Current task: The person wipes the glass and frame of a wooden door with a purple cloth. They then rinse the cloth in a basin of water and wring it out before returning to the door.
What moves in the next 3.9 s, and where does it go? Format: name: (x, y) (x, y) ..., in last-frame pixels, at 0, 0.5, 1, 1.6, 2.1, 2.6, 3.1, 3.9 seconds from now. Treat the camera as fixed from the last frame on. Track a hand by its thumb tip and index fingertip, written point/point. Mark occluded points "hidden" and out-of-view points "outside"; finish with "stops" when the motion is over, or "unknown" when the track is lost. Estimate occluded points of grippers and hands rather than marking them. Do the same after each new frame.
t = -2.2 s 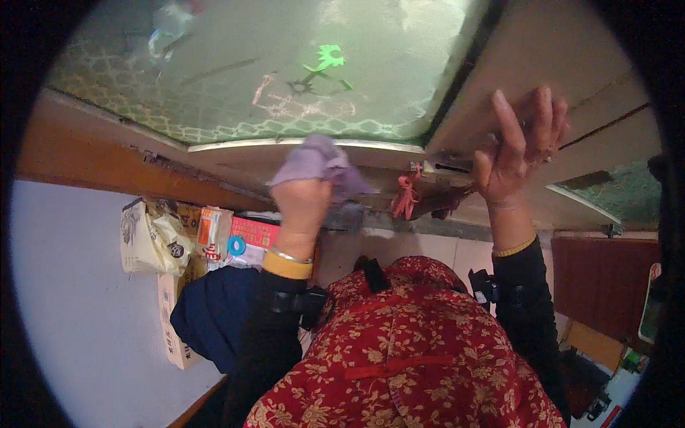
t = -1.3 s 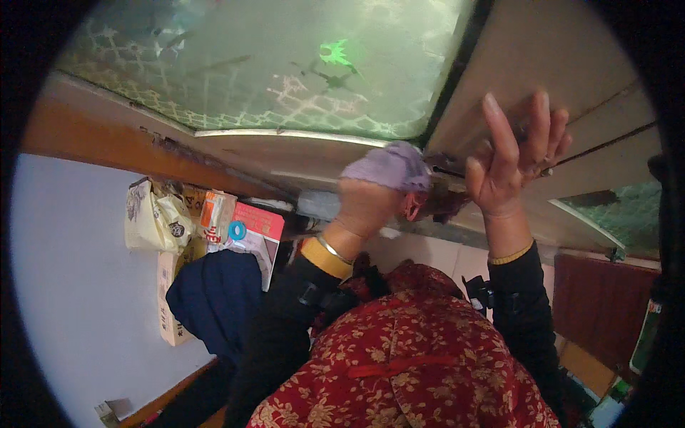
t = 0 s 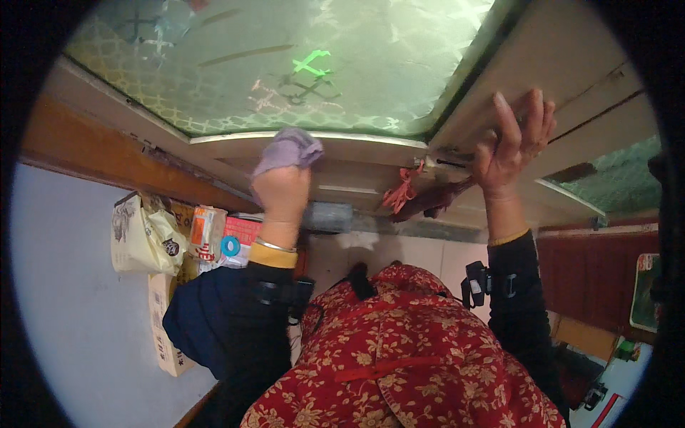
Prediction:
purple cloth: (290, 152) (392, 154) (316, 152) (306, 156) (369, 194) (455, 202) (512, 252) (526, 281)
left hand: (308, 155)/(306, 141) (396, 163)/(398, 153) (341, 164)/(345, 150) (315, 166)/(319, 148) (343, 173)/(371, 165) (441, 179)/(467, 178) (513, 224)/(525, 225) (524, 278)/(529, 262)
right hand: (492, 131)/(496, 95) (497, 129)/(500, 96) (492, 132)/(498, 99) (491, 130)/(500, 98) (490, 136)/(494, 97) (445, 267)/(439, 256) (530, 289)/(525, 272) (538, 294)/(531, 277)

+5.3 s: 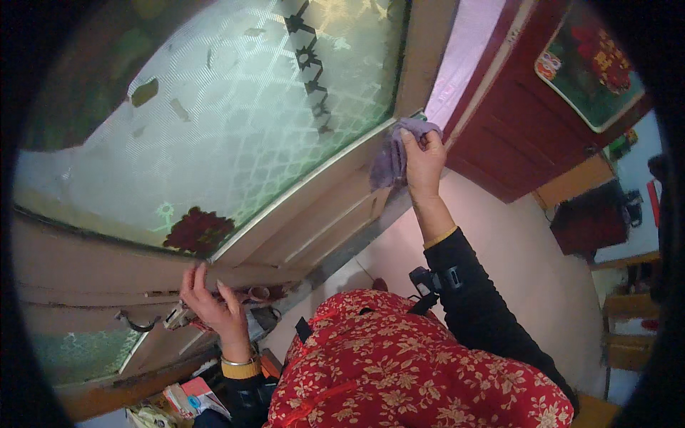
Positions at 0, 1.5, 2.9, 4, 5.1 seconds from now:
purple cloth: (397, 151) (384, 124) (385, 130) (327, 167) (316, 179)
left hand: (218, 284)/(203, 266) (125, 258)/(86, 257) (130, 241)/(83, 260) (136, 235)/(87, 251) (142, 235)/(87, 248)
right hand: (404, 131)/(408, 124) (377, 140)/(376, 130) (389, 135)/(390, 125) (325, 186)/(322, 174) (317, 190)/(315, 171)

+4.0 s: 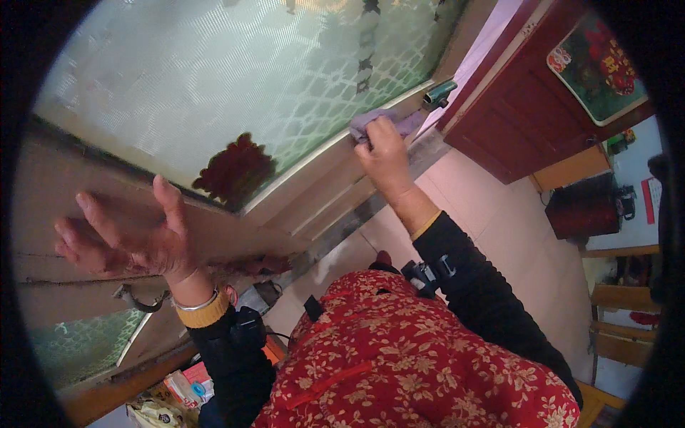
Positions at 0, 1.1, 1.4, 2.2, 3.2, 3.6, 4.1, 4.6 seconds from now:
purple cloth: (370, 120) (360, 130) (353, 142) (354, 144) (358, 150) (263, 238) (281, 212) (361, 138)
left hand: (158, 171)/(86, 189) (167, 171)/(88, 184) (166, 173)/(90, 177) (140, 289)/(140, 284) (146, 285)/(137, 280) (145, 280)/(136, 278) (143, 282)/(132, 279) (146, 283)/(136, 284)
right hand: (367, 139)/(365, 126) (360, 142)/(360, 122) (356, 150)/(356, 131) (356, 158)/(352, 137) (328, 178)/(325, 158) (270, 222)/(260, 204) (293, 205)/(281, 192) (348, 164)/(349, 144)

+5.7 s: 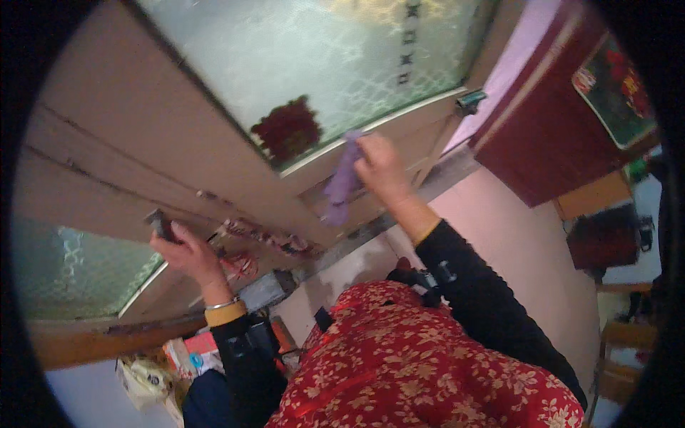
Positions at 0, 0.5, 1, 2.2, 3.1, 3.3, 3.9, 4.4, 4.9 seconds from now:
purple cloth: (344, 177) (322, 164) (303, 198) (320, 222) (395, 228) (391, 206) (300, 178) (356, 167) (370, 145)
right hand: (360, 159)/(354, 139) (317, 191)/(314, 168) (301, 193)/(292, 181) (342, 200)/(321, 182) (423, 207)/(408, 208) (402, 202)/(393, 193) (302, 191)/(302, 176) (367, 155)/(367, 143) (348, 170)/(354, 157)

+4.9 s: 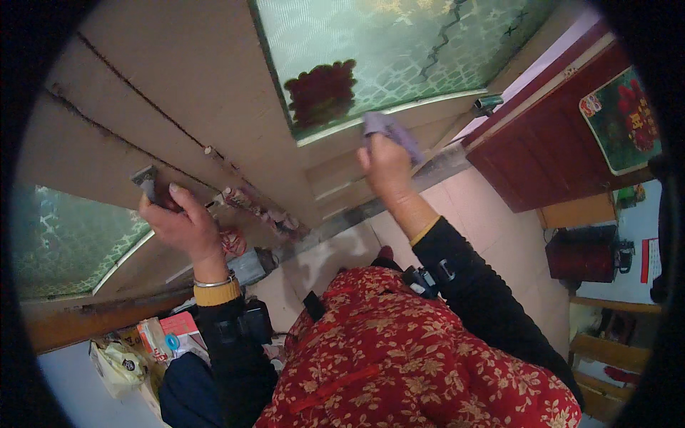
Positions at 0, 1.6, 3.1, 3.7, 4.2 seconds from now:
purple cloth: (387, 128) (306, 148) (469, 108) (456, 108) (413, 135)
left hand: (174, 184)/(153, 186) (175, 181)/(153, 182) (159, 201)/(137, 208) (156, 210)/(135, 221) (159, 205)/(141, 211)
right hand: (360, 150)/(369, 137) (304, 175)/(306, 156) (463, 113)/(468, 103) (443, 116)/(450, 103) (427, 125)/(429, 113)

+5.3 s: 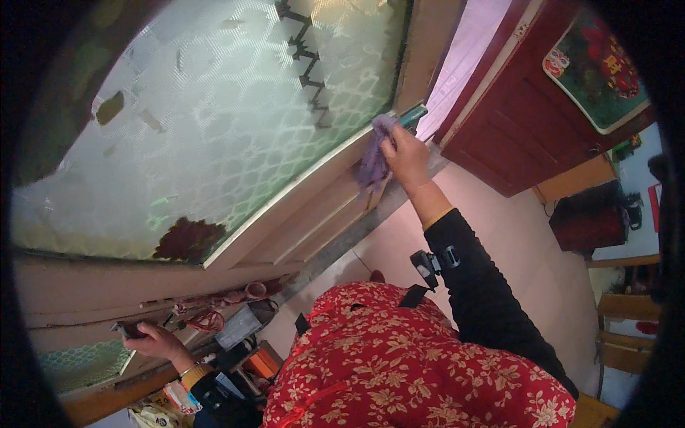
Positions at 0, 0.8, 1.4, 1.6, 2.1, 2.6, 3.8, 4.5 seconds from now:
purple cloth: (376, 151) (378, 146) (381, 144) (388, 140) (374, 155) (408, 175) (323, 177) (392, 129)
right hand: (383, 139)/(382, 123) (384, 147)/(383, 125) (387, 144)/(388, 131) (390, 140)/(388, 123) (377, 153)/(374, 136) (429, 164)/(412, 155) (323, 199)/(318, 186) (394, 140)/(392, 121)

